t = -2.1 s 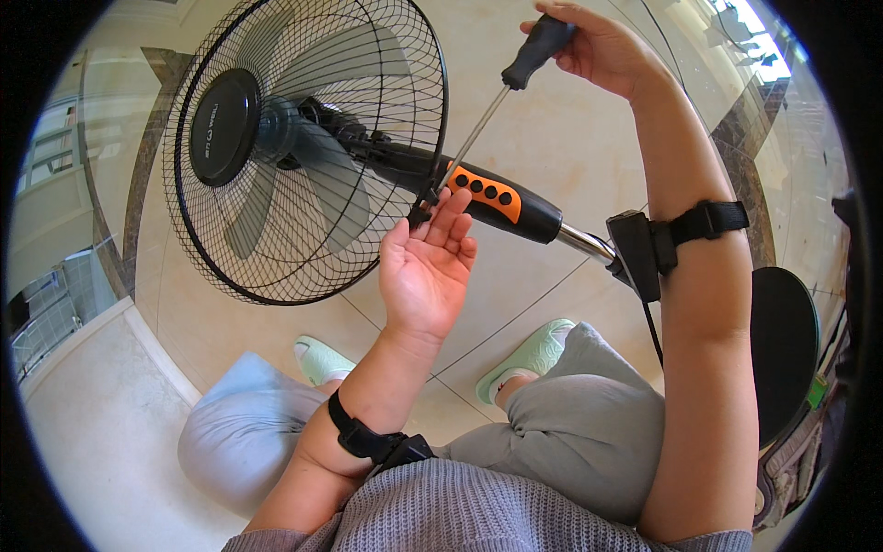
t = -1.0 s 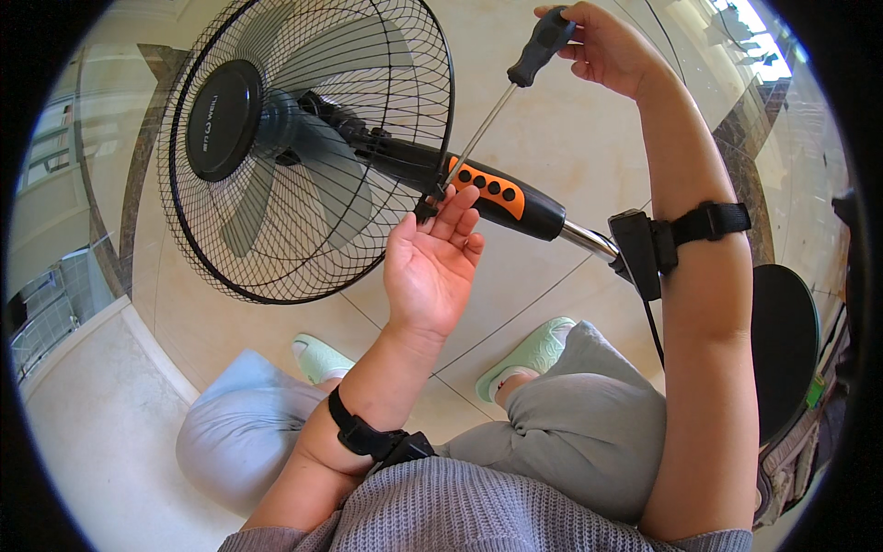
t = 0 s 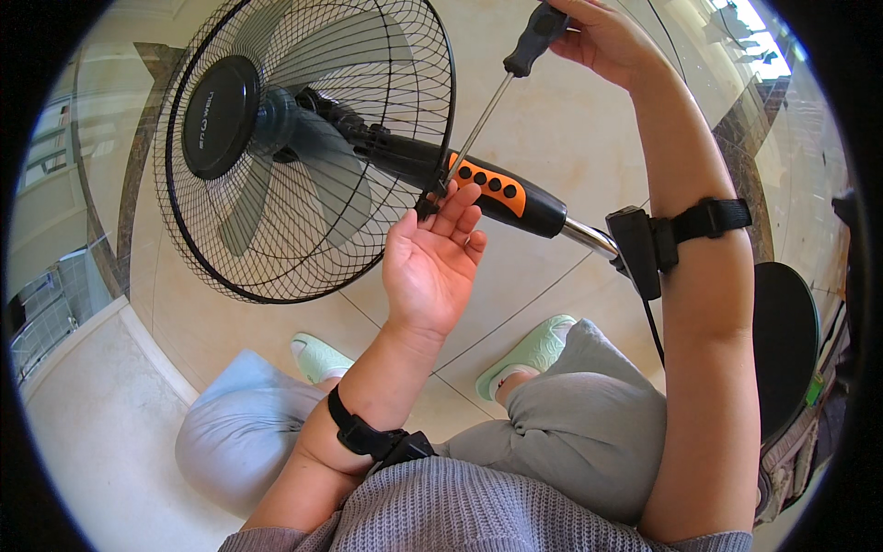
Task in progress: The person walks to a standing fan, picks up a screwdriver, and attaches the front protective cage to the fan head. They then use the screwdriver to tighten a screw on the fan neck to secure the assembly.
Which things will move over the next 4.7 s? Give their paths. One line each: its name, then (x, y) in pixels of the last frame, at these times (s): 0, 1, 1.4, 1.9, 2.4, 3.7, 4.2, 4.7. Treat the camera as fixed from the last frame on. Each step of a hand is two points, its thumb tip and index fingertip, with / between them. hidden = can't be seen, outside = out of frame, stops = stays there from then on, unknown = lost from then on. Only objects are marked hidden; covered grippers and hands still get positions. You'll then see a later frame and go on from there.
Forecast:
right hand: outside (557, 4)/outside (570, 0)/outside (565, 0)/outside outside outside outside outside

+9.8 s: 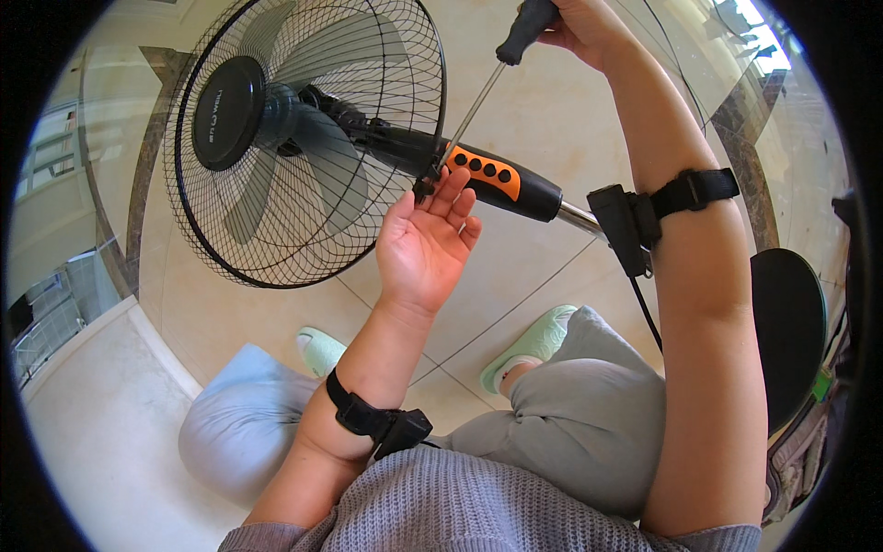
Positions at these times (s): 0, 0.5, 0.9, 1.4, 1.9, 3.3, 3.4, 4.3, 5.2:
left hand: (407, 193)/(442, 172) (406, 192)/(442, 170) (408, 192)/(442, 172) (410, 192)/(444, 171) (413, 190)/(445, 169) (424, 187)/(450, 172) stops

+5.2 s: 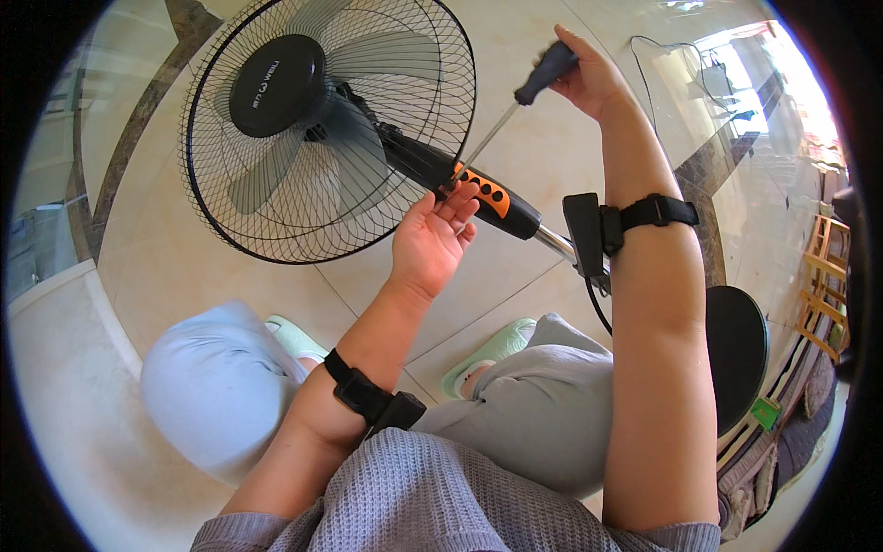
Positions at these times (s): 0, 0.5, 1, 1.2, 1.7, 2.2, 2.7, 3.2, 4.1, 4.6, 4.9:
dark-handled screwdriver: (524, 95) (533, 97) (537, 95) (538, 97) (532, 98) (532, 102) (539, 106) (536, 106) (538, 112) (524, 104) (521, 102)
left hand: (430, 194)/(454, 185) (442, 194)/(467, 184) (445, 195)/(468, 185) (443, 194)/(468, 184) (495, 241)/(512, 256) (201, 48)/(207, 62) (225, 51)/(235, 58) (225, 50)/(237, 57) (336, 225)/(364, 128) (389, 205)/(420, 102) (390, 205)/(421, 102)
right hand: (558, 32)/(546, 43) (565, 33)/(546, 40) (575, 31)/(550, 39) (570, 37)/(551, 45) (565, 37)/(552, 50) (569, 32)/(553, 48) (570, 30)/(553, 47) (565, 32)/(550, 47) (576, 43)/(561, 49) (562, 44)/(548, 53) (568, 41)/(551, 45)

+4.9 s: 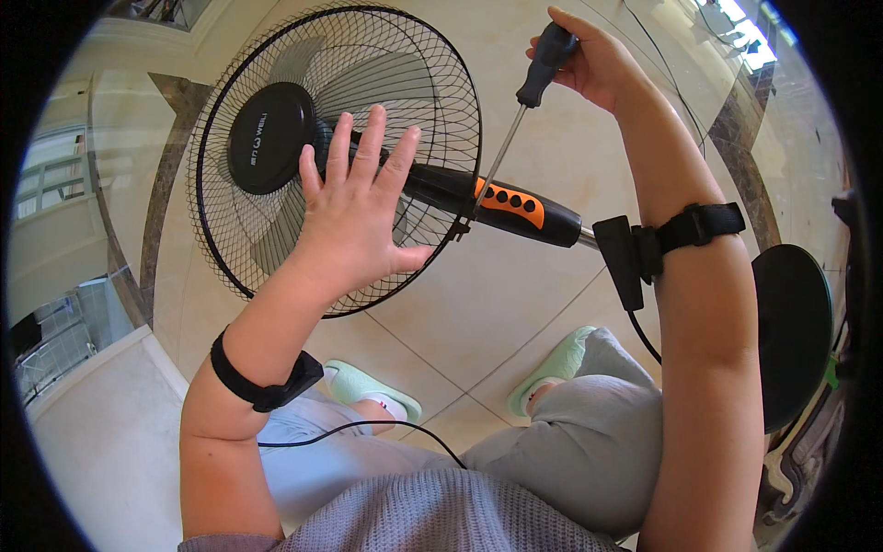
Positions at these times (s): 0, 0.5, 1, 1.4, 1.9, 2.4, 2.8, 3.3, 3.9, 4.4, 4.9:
dark-handled screwdriver: (528, 97) (527, 102) (528, 95) (516, 99) (522, 103) (521, 100) (524, 105) (509, 97) (513, 104) stops
right hand: (555, 15)/(539, 24) (546, 23)/(538, 38) (557, 11)/(525, 17) (543, 15)/(528, 30) (539, 24)/(532, 38) (548, 12)/(525, 29) (537, 22)/(523, 36) (536, 22)/(515, 30) (530, 29)/(521, 34) (522, 36)/(525, 43) (529, 29)/(522, 43)

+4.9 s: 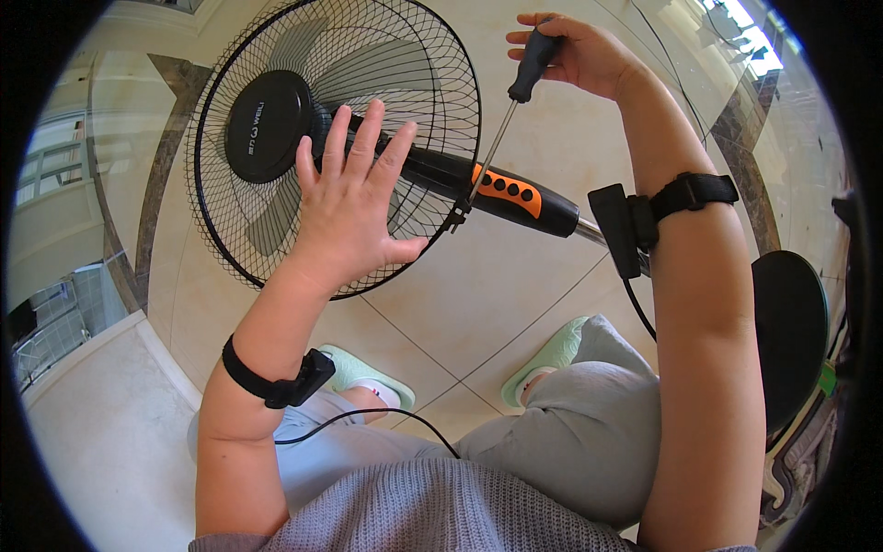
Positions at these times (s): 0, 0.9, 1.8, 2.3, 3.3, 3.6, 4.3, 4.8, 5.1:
left hand: (409, 236)/(414, 127) (423, 212)/(413, 119) (576, 204)/(578, 193) (439, 240)/(456, 234) (434, 219)/(446, 216) (437, 219)/(446, 217) stops
right hand: (533, 18)/(525, 32) (541, 31)/(539, 41) (534, 33)/(527, 38) (543, 31)/(525, 34) (554, 35)/(539, 33) (545, 14)/(524, 31) (531, 13)/(521, 27) (535, 1)/(515, 16) (529, 6)/(513, 20)

